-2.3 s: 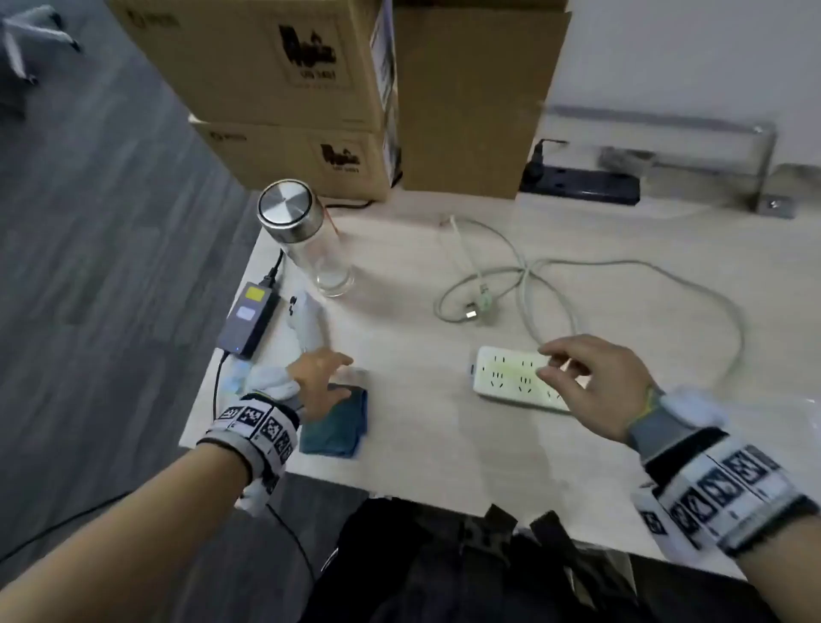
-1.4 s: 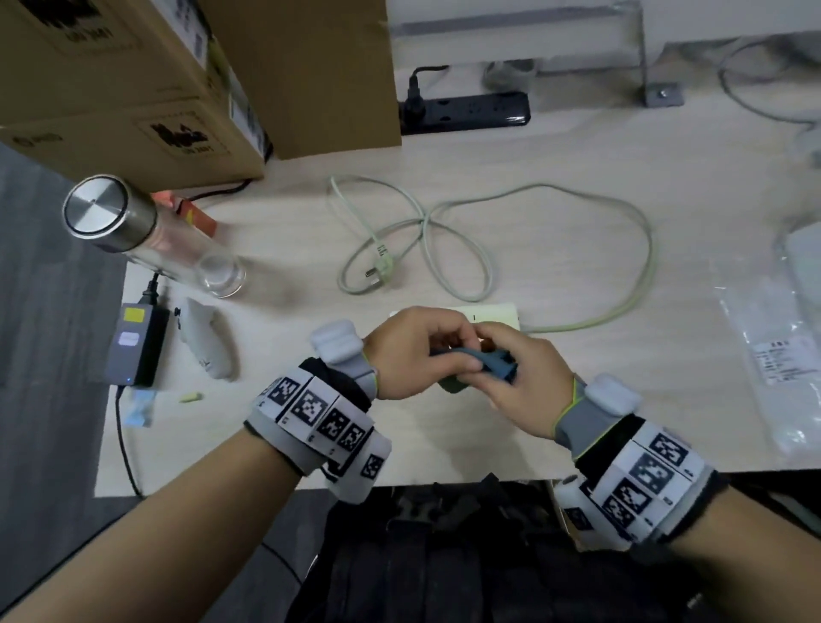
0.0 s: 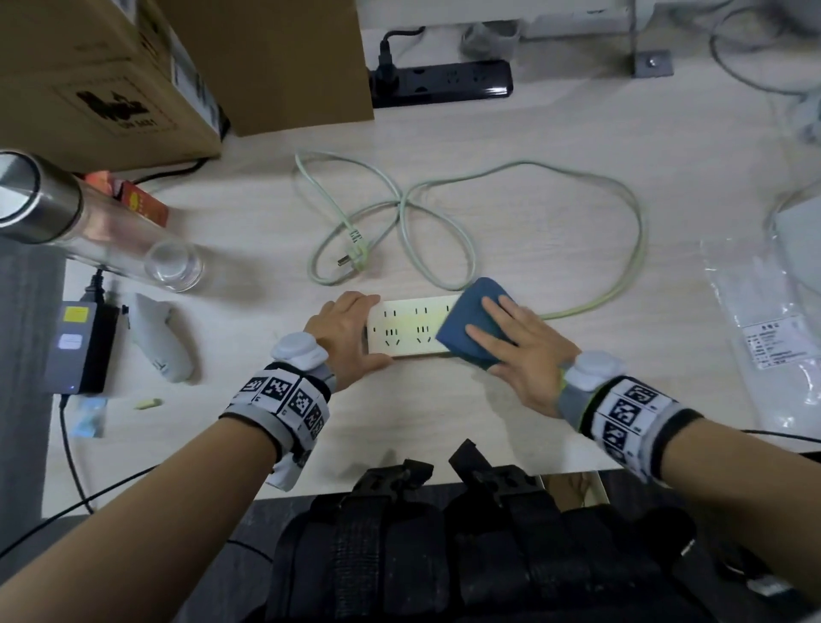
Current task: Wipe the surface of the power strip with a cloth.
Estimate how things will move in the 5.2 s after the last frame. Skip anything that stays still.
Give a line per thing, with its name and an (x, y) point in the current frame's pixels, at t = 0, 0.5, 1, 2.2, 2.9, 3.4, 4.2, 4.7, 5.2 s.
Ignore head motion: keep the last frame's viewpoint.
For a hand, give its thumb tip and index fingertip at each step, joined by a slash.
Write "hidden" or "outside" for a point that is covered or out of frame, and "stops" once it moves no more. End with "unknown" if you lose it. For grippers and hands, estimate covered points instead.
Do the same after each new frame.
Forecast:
blue cloth: (473, 321) (423, 329) (407, 322) (474, 325) (491, 324) (426, 332) (479, 326) (407, 326) (434, 326)
right hand: (490, 366)/(470, 326) (437, 368)/(420, 336) (412, 377)/(399, 332) (487, 390)/(467, 335) (505, 386)/(481, 325) (436, 403)/(413, 337) (492, 394)/(469, 332) (412, 401)/(394, 335) (438, 409)/(418, 338)

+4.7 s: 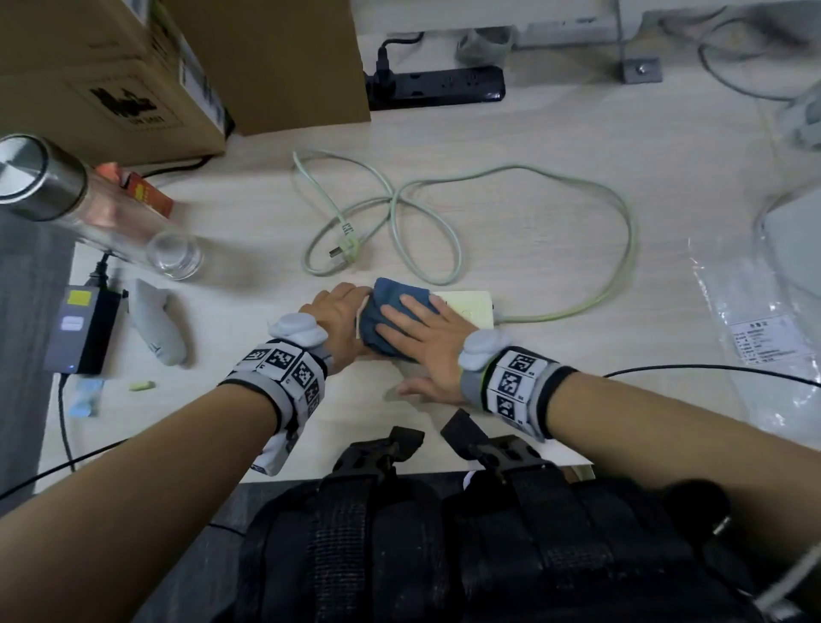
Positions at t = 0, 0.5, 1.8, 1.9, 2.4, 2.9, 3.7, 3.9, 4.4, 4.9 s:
blue cloth: (396, 317) (421, 317) (477, 320) (476, 320) (448, 312) (381, 310) (410, 315) (467, 316) (461, 315) (474, 299)
left hand: (385, 351)/(372, 299) (379, 351)/(368, 292) (377, 352)/(369, 295) (379, 352)/(369, 295) (378, 352)/(368, 295) (378, 351)/(369, 300) (381, 349)/(367, 293) (382, 346)/(366, 289) (382, 349)/(373, 294) (370, 288)/(362, 314)
right hand: (397, 388)/(382, 324) (421, 396)/(405, 327) (486, 387)/(466, 322) (486, 389)/(466, 325) (457, 377)/(439, 312) (368, 380)/(361, 315) (417, 362)/(398, 316) (503, 372)/(468, 337) (479, 338)/(456, 296) (483, 303)/(466, 280)

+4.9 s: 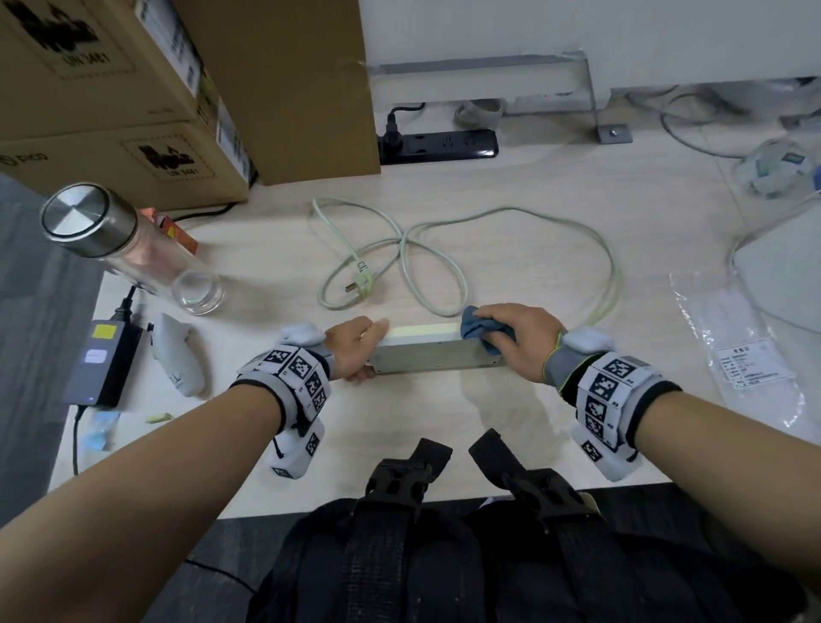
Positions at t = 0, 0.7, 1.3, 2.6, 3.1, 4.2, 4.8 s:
blue cloth: (482, 328) (386, 349) (408, 352) (493, 331) (466, 350) (460, 347) (421, 354)
left hand: (386, 319)/(377, 344) (372, 361)/(371, 356) (382, 369)/(387, 353) (388, 378)/(367, 326) (380, 389)/(372, 330) (381, 388)/(367, 350) (380, 385)/(372, 342)
right hand: (491, 331)/(474, 311) (393, 376)/(378, 331) (429, 376)/(400, 329) (513, 322)/(487, 315) (483, 389)/(468, 353) (472, 315)/(464, 301) (436, 415)/(418, 370)

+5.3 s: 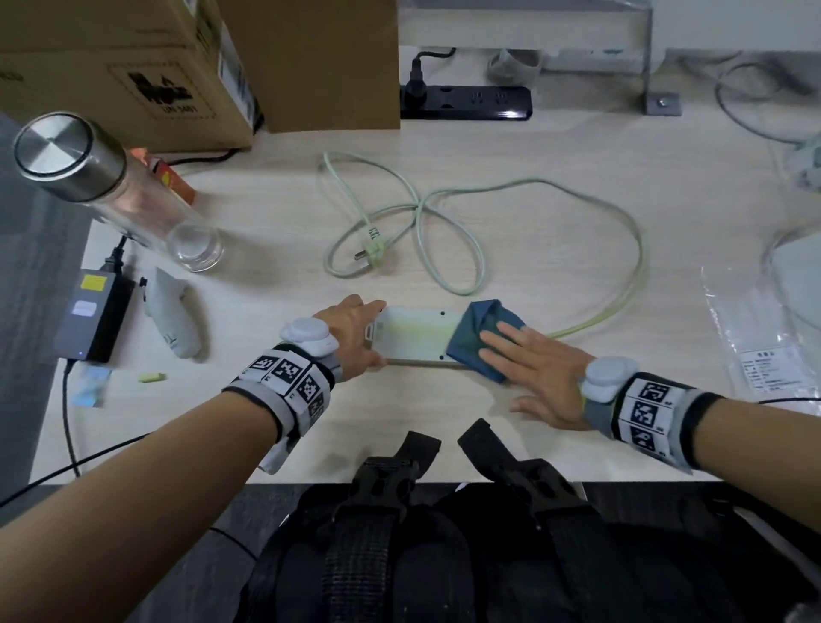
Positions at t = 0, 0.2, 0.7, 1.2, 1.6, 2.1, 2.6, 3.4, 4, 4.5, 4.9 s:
blue cloth: (485, 338) (435, 331) (478, 337) (457, 332) (399, 329) (448, 341) (483, 346) (473, 342) (479, 341) (418, 339) (433, 335)
left hand: (385, 359)/(381, 303) (385, 360)/(381, 306) (385, 360)/(380, 303) (385, 357)/(379, 300) (388, 362)/(379, 321) (384, 361)/(381, 307) (385, 360)/(381, 306) (383, 359)/(380, 305) (384, 358)/(378, 301) (383, 359)/(378, 313) (384, 361)/(379, 308)
right hand: (503, 401)/(484, 351) (442, 400)/(429, 347) (496, 405)/(474, 350) (469, 390)/(449, 339) (400, 407)/(387, 342) (462, 409)/(441, 349) (503, 409)/(475, 350) (503, 408)/(465, 344) (504, 412)/(471, 340) (440, 409)/(413, 337) (449, 414)/(422, 336)

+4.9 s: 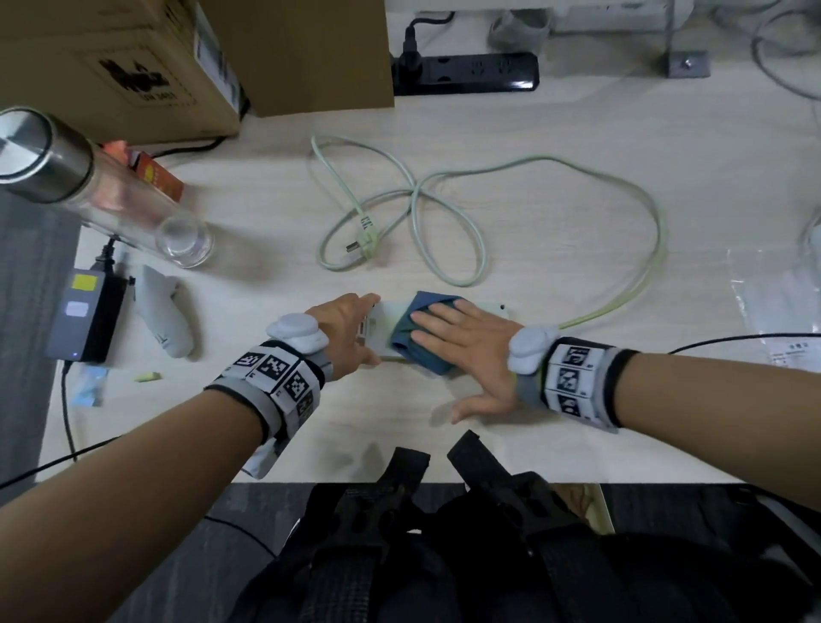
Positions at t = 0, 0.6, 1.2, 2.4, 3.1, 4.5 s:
blue cloth: (428, 330) (496, 332) (419, 329) (423, 328) (471, 322) (379, 299)
white power strip with cord: (435, 330) (433, 327) (433, 325) (436, 328) (427, 327) (441, 308)
left hand: (379, 357)/(374, 300) (379, 355)/(371, 294) (377, 356)/(369, 304) (380, 357)/(372, 303) (381, 373)/(368, 313) (370, 313)/(364, 307)
right hand: (446, 414)/(417, 330) (518, 407)/(486, 334) (435, 409)/(411, 324) (429, 406)/(408, 326) (491, 364)/(472, 332) (407, 349)/(372, 299)

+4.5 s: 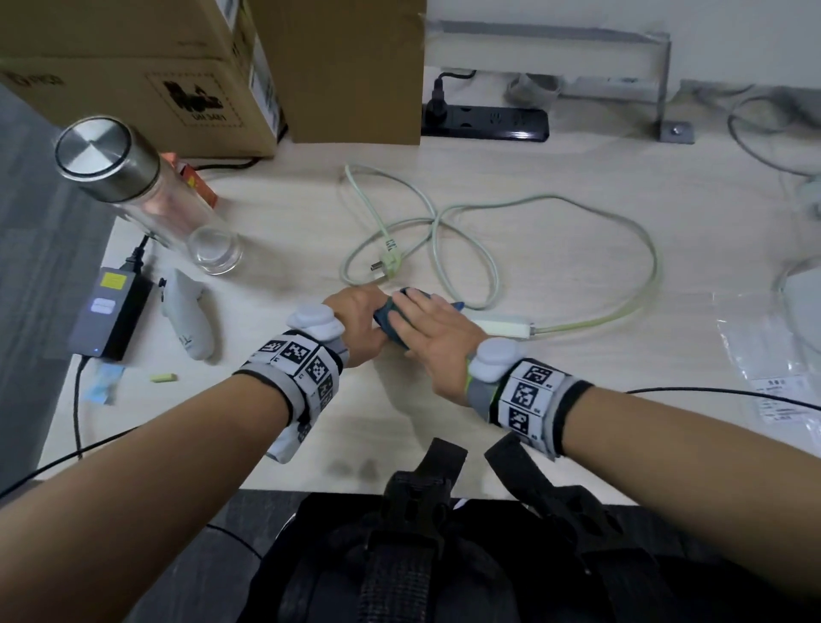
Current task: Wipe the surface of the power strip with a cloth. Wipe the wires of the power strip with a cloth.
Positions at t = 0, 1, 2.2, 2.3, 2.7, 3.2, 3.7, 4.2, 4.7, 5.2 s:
blue cloth: (400, 316) (468, 323) (545, 296) (526, 309) (503, 331) (465, 351) (508, 353) (455, 345) (572, 308) (638, 202)
white power strip with cord: (459, 328) (454, 330) (460, 344) (462, 351) (462, 365) (451, 354) (452, 351) (453, 355) (464, 350) (494, 281)
left hand: (392, 328)/(387, 322) (404, 334)/(397, 317) (397, 369)/(401, 333) (397, 388)/(400, 343) (413, 400)/(405, 331) (415, 381)/(409, 323) (412, 379)/(406, 325) (415, 378)/(407, 326) (490, 400)/(492, 316) (525, 265)/(528, 212)
right hand: (423, 365)/(395, 316) (505, 363)/(480, 336) (568, 301)/(551, 291) (549, 314)/(533, 303) (534, 336)/(516, 327) (462, 411)/(450, 363) (522, 405)/(502, 362) (466, 375)/(451, 351) (591, 307)/(585, 304) (670, 193)/(649, 185)

